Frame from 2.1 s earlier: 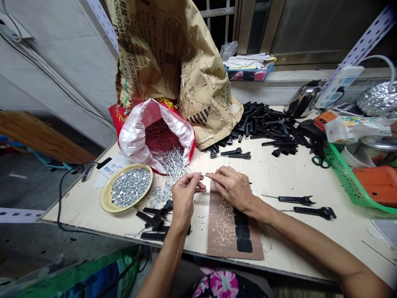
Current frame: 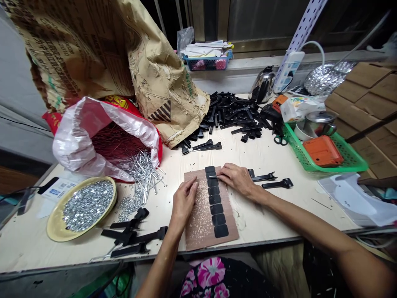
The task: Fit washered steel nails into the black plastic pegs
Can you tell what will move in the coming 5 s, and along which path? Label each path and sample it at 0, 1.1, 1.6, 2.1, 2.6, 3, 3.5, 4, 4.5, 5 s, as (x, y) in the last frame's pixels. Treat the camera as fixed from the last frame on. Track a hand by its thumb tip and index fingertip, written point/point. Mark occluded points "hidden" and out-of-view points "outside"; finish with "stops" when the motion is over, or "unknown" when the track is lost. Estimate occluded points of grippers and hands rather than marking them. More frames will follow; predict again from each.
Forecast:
black plastic peg with steel nail: (236, 174) (238, 193) (239, 172) (240, 193) (258, 175) (267, 183) stops
black plastic peg with steel nail: (212, 147) (212, 147) (212, 147) (212, 147) (212, 147) (208, 146) (220, 149) (232, 148) (227, 159) (230, 161)
right hand: (219, 176)/(217, 175) (224, 188)/(226, 192) (223, 189)/(224, 191) (224, 200)/(225, 201) (236, 175)/(236, 175) (199, 152)/(201, 152) (210, 147)/(208, 147) (223, 146)/(220, 147) (216, 157)/(210, 155) (214, 160)/(211, 161)

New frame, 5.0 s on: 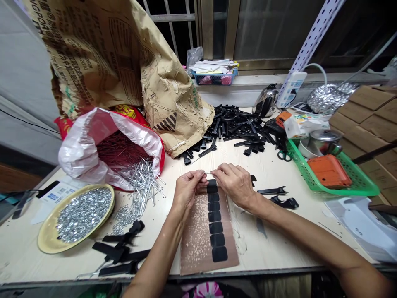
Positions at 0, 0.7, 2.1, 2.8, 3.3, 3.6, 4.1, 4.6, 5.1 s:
black plastic peg with steel nail: (233, 176) (232, 179) (230, 181) (233, 183) (235, 185) (237, 184) (237, 206) (237, 203) (238, 197)
left hand: (205, 171)/(204, 173) (204, 174)/(203, 176) (206, 179)/(204, 180) (210, 183)/(207, 186) (212, 185)/(209, 189) (204, 180)/(206, 184) (198, 186)/(198, 179) stops
right hand: (216, 174)/(214, 175) (214, 177)/(213, 179) (214, 181)/(213, 181) (215, 185)/(216, 186) (219, 187)/(216, 186) (222, 184)/(220, 183) (225, 208)/(226, 211) (224, 198)/(224, 203) (226, 207)/(225, 208)

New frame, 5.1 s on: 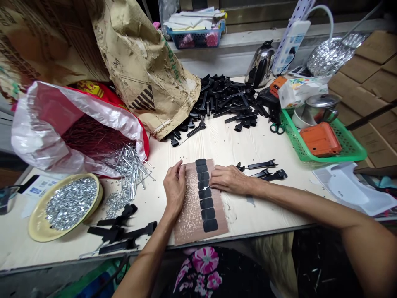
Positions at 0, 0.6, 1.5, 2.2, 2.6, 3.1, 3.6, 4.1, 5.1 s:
black plastic peg with steel nail: (196, 130) (198, 133) (211, 144) (199, 156) (191, 164) (180, 172) (189, 170) (197, 171) (205, 168)
left hand: (184, 169)/(184, 163) (169, 180)/(173, 175) (114, 203)/(120, 201) (117, 200)/(119, 200) (116, 199)/(121, 196) (136, 176)/(135, 172) (146, 169)/(142, 165) (164, 166)/(161, 163) (170, 166)/(172, 166)
right hand: (213, 187)/(213, 188) (189, 141)/(187, 140) (198, 144)/(196, 143) (187, 158)/(181, 157) (177, 165)/(170, 166) (157, 180)/(146, 178) (165, 174)/(158, 171) (176, 170)/(173, 169) (184, 170)/(180, 167)

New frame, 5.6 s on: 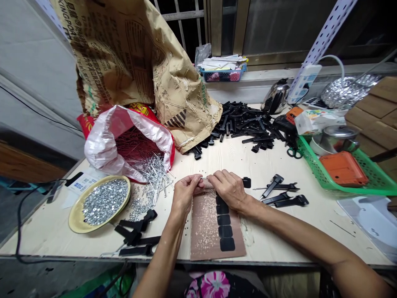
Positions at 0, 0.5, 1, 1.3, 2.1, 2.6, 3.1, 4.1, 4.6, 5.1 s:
black plastic peg with steel nail: (230, 181) (228, 182) (231, 184) (231, 185) (246, 181) (244, 207) (244, 200) (280, 189) (263, 189) (263, 189)
left hand: (202, 176)/(202, 178) (205, 177)/(205, 179) (210, 180)/(207, 185) (210, 181)/(208, 184) (207, 182)/(208, 185) (207, 182)/(208, 185) (206, 182)/(208, 184) (207, 183)/(210, 182) (155, 294)/(160, 276) (119, 275)/(123, 257)
right hand: (211, 179)/(210, 179) (211, 181)/(211, 181) (214, 184)/(213, 183) (216, 184)/(210, 181) (229, 186)/(228, 186) (231, 204)/(232, 209) (231, 197)/(231, 202) (262, 183)/(259, 182) (173, 224)/(172, 221) unknown

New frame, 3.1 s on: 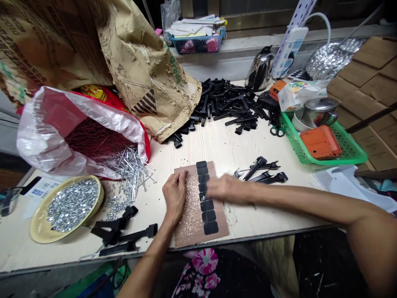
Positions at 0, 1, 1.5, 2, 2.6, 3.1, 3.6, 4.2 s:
black plastic peg with steel nail: (225, 185) (260, 170) (243, 173) stops
bunch of black plastic pegs: (114, 228) (114, 228) (114, 228) (111, 234) (107, 244) (126, 194) (166, 153) (150, 182)
black plastic peg with steel nail: (139, 234) (139, 234) (139, 234) (139, 234) (139, 234) (139, 234) (139, 234) (127, 252)
left hand: (185, 172)/(188, 173) (185, 173)/(189, 172) (129, 296)/(132, 279) (96, 280)/(100, 262) (87, 280)/(99, 259) (94, 272)/(100, 254) (92, 271)/(104, 255) (90, 277)/(95, 261)
right hand: (210, 185)/(212, 189) (242, 167)/(239, 165) (146, 224)/(145, 219) unknown

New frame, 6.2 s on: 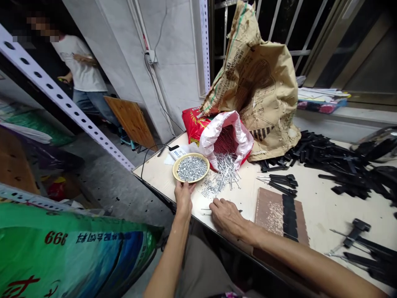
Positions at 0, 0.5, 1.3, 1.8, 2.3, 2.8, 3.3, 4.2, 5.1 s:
black plastic peg with steel nail: (226, 217) (256, 193) (268, 213) (274, 212) (281, 211) (312, 213) (310, 216) (319, 223) (328, 207)
left hand: (189, 179)/(185, 173) (211, 199)/(212, 198) (226, 200)/(226, 202) unknown
right hand: (216, 212)/(213, 212) (248, 193)/(242, 190) (257, 211)/(252, 205) unknown

